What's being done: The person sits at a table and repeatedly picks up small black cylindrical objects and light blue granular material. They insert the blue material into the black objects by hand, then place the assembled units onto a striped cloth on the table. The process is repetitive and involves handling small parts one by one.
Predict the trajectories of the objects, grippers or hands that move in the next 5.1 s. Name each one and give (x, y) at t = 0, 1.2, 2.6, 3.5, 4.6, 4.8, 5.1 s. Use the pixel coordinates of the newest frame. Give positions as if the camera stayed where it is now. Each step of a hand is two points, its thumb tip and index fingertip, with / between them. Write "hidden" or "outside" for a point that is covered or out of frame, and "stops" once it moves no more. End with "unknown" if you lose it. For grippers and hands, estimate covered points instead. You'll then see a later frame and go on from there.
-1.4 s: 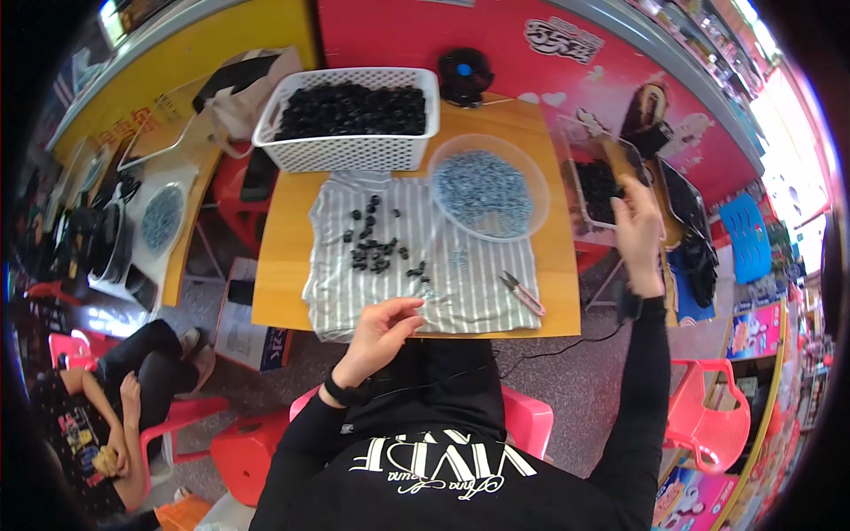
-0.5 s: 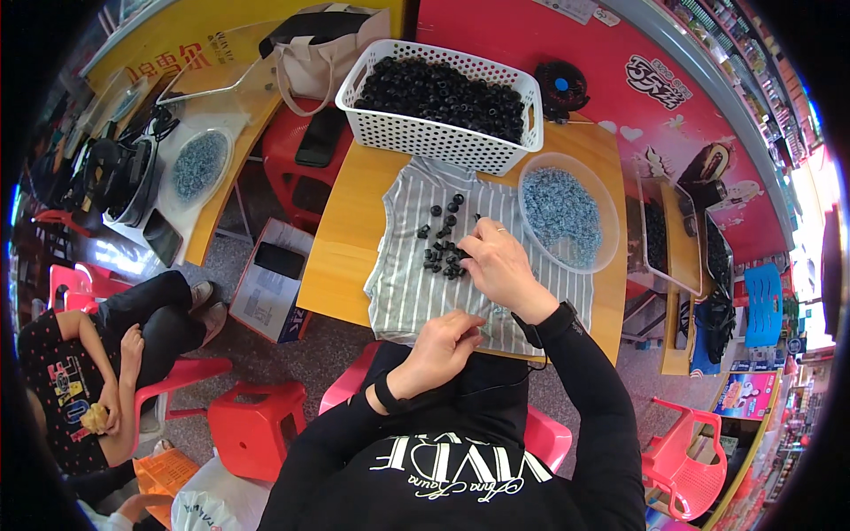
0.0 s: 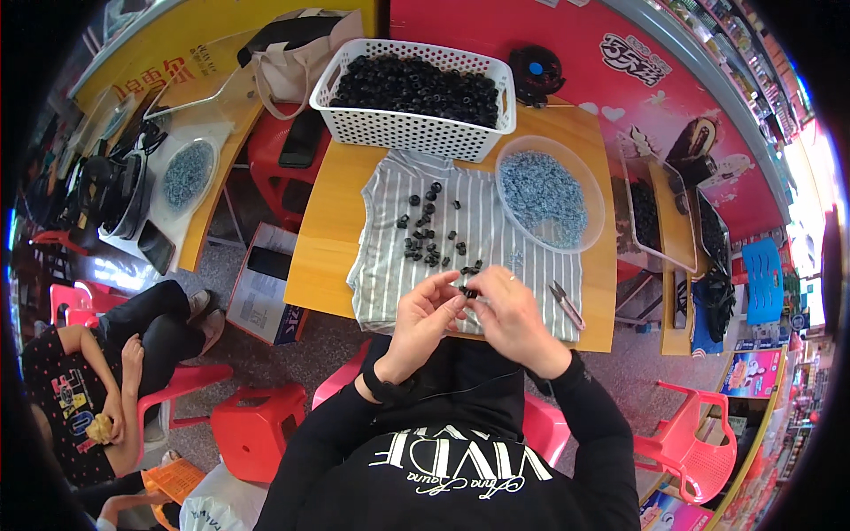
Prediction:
small black cylindrical cap: (470, 293) (457, 333) (453, 341) (457, 344) (464, 333) (463, 330) (457, 327)
left hand: (461, 298)/(467, 286) (451, 340)/(457, 326) (444, 341)/(453, 327) (453, 347)/(462, 335) (457, 337)/(466, 326) (454, 335)/(463, 324) (449, 332)/(458, 319)
right hand: (475, 305)/(475, 290) (474, 337)/(477, 324) (464, 350)/(466, 331) (500, 307)/(501, 299) (508, 309)/(513, 308) stops

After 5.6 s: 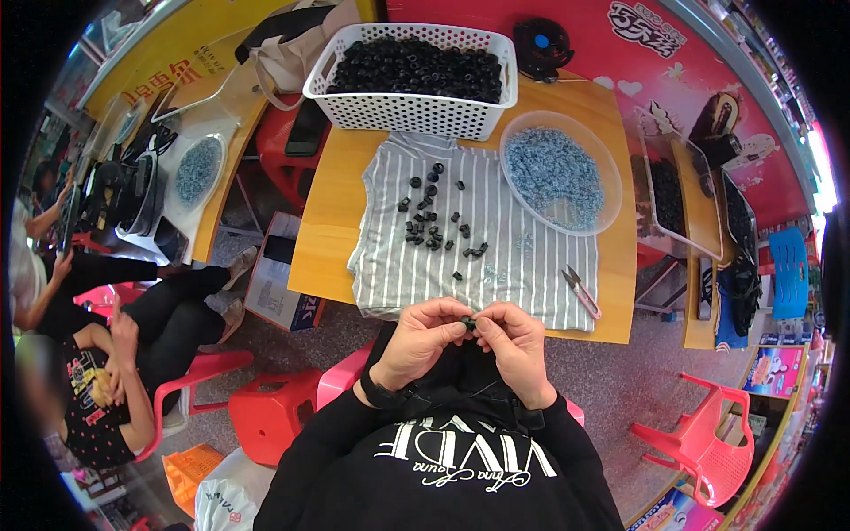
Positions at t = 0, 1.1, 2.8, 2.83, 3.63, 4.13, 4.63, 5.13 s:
small black cylindrical cap: (469, 323) (496, 324) (482, 321) (482, 321) (480, 327) (498, 323) (498, 349) (487, 344)
left hand: (462, 329)/(470, 313) (488, 330)/(497, 320) (473, 325)/(481, 311) (473, 326)/(481, 312) (474, 330)/(482, 318) (490, 331)/(498, 311) (492, 350)/(509, 320) (481, 347)/(499, 315)
right hand: (481, 321)/(477, 321) (500, 329)/(500, 326) (491, 322)/(488, 321) (491, 323)/(488, 322) (490, 328)/(490, 329) (498, 332)/(500, 330) (489, 360)/(494, 338) (480, 360)/(486, 332)

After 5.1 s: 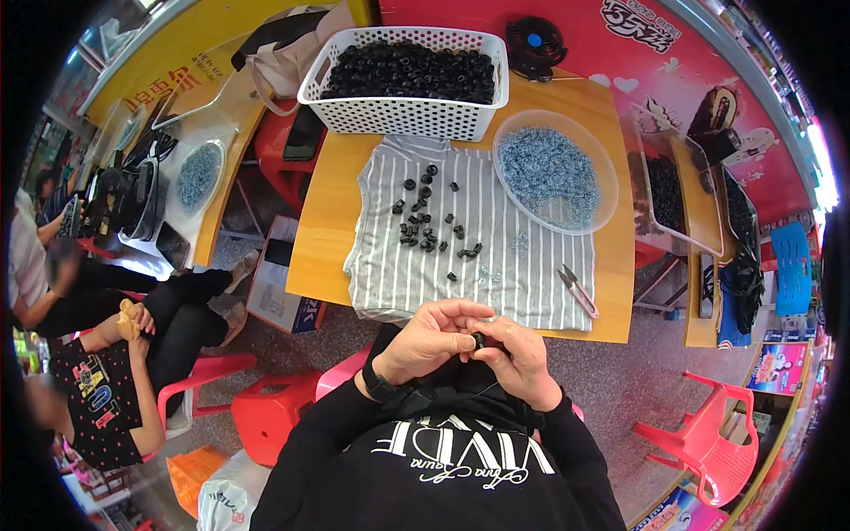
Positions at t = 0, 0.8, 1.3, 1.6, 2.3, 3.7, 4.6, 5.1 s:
left hand: (472, 342)/(490, 310) (475, 312)/(493, 297) (476, 317)/(494, 303) (477, 309)/(492, 291) (469, 353)/(486, 324) outside (451, 280)/(451, 267) (476, 318)/(488, 304)
right hand: (472, 356)/(476, 327) (484, 324)/(486, 303) (486, 330)/(486, 313) (484, 324)/(487, 302) (469, 364)/(474, 349) (468, 244)/(469, 237) (501, 302)/(502, 297) (486, 322)/(485, 314)

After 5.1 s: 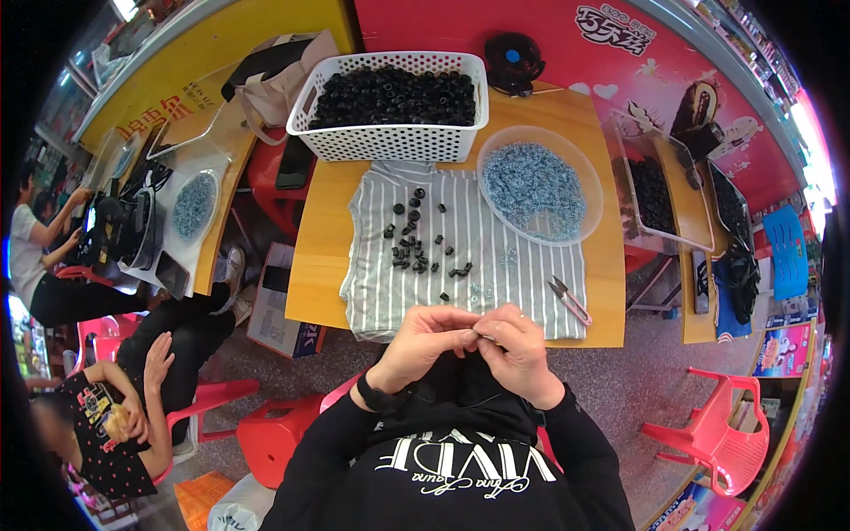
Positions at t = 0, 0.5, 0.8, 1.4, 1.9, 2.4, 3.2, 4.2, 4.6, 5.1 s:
small black cylindrical cap: hidden hidden hidden hidden hidden hidden (450, 288) (461, 335) (459, 343) (455, 350)
left hand: (471, 335)/(482, 321) (437, 314)/(438, 307) (442, 301)/(443, 295) (439, 302)/(449, 296) (430, 293)/(435, 280) (447, 299)/(450, 290) (441, 302)/(446, 279) (453, 338)/(464, 325) (451, 349)/(460, 337) (448, 353)/(459, 343)
right hand: (481, 338)/(480, 330) (480, 312)/(481, 307) (482, 311)/(484, 311) (493, 309)/(496, 310) (501, 312)/(496, 302) (510, 290)/(509, 279) (455, 298)/(461, 285) (481, 336)/(485, 331) (463, 350)/(468, 348) (450, 360)/(459, 355)

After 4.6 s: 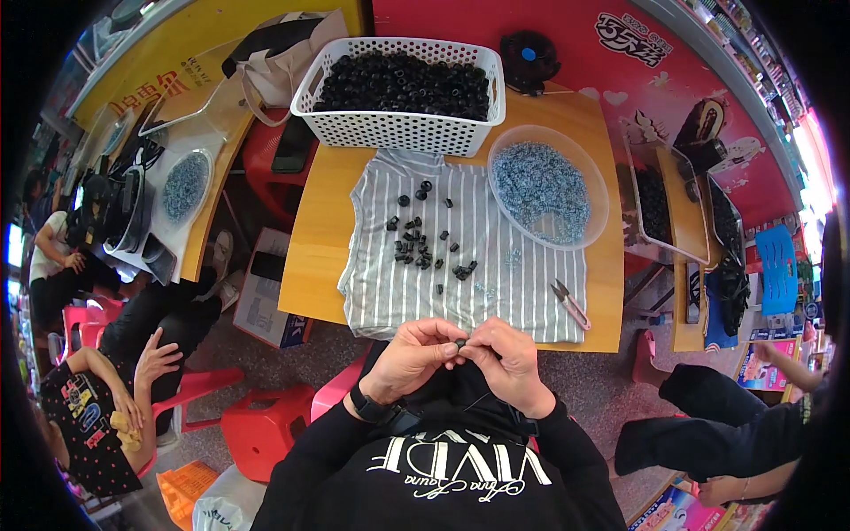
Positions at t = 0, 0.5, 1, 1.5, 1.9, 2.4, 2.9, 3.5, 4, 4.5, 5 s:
small black cylindrical plug: (440, 288) (440, 288) hidden hidden hidden (472, 339) (458, 341) (457, 329) (475, 325) (472, 326) hidden
small black cylindrical cap: (461, 344) (457, 350) (406, 332) (428, 325) (449, 332) (454, 330) (459, 327) (458, 313) (459, 319) (462, 324) (480, 325)
left hand: (451, 349)/(461, 337) (449, 353)/(460, 343) (402, 337)/(415, 320) (419, 325)/(430, 315) (440, 335)/(450, 321) (444, 332)/(457, 319) (447, 328)/(459, 316) (449, 318)/(455, 302) (450, 322)/(460, 307) (453, 328)/(464, 313) (473, 328)/(483, 318)
right hand: (464, 351)/(470, 349) (451, 361)/(461, 356) (439, 309)/(436, 294) (458, 306)/(462, 302) (473, 338)/(474, 338) (479, 334)/(475, 333) (470, 331)/(469, 325) (456, 337)/(464, 325) (476, 328)/(476, 321) (470, 333)/(474, 324) (483, 333)/(488, 329)

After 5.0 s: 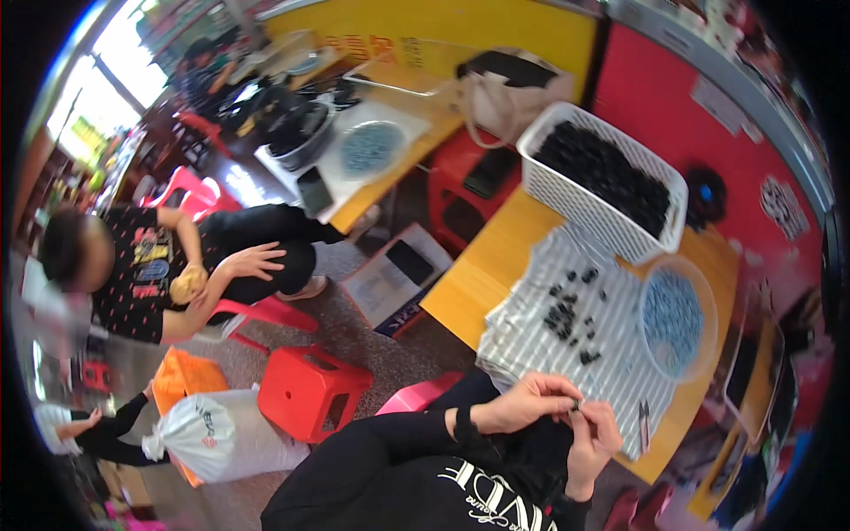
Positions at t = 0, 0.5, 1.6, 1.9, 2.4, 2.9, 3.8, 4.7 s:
small black cylindrical cap: (575, 405) hidden hidden hidden hidden (562, 396) (563, 393) hidden
left hand: (568, 405)/(579, 400) (563, 427)/(594, 398) (549, 383)/(580, 371) (550, 388)/(580, 380) (552, 381)/(574, 370) (556, 391)/(573, 380) (555, 394)/(567, 388) (553, 388)/(574, 362)
right hand: (573, 412)/(580, 411) (553, 435)/(561, 412) (553, 407)/(562, 381) (549, 414)/(556, 392) (559, 402)/(570, 378) (555, 405)/(573, 386) (558, 407)/(569, 404) (545, 400)/(564, 375)

